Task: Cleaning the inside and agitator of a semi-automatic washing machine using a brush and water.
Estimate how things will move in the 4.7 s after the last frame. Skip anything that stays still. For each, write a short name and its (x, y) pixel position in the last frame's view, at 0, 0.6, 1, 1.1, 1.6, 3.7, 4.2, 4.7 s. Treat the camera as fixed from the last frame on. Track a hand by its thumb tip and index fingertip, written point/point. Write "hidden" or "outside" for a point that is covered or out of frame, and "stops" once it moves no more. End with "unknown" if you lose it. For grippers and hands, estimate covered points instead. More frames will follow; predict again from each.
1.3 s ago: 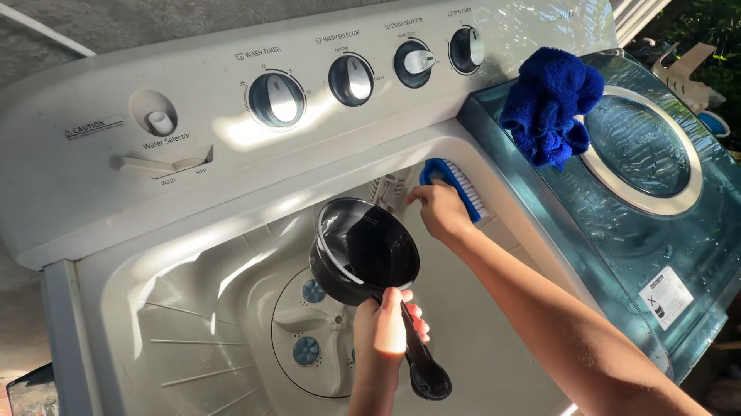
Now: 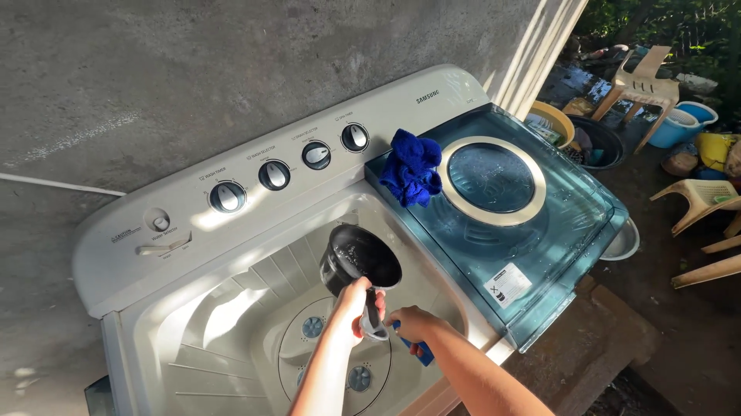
black plastic water dipper: (361, 263) (290, 366) (310, 294) (308, 302) (364, 219) (521, 132) (514, 147) (537, 119)
blue scrub brush with white bristles: (417, 346) (417, 349) (420, 352) (407, 334) (481, 262) hidden hidden (598, 174)
left hand: (368, 284)/(378, 297) (311, 341)/(317, 342) (316, 296)/(320, 300) (319, 305)/(323, 309) (436, 270)/(438, 254) (534, 149)/(522, 148) (518, 157)/(521, 164) (547, 132)/(551, 139)
right hand: (401, 330)/(388, 323) (410, 333)/(387, 329) (403, 336)/(387, 331) (396, 332)/(379, 323) (494, 255)/(484, 234) unknown

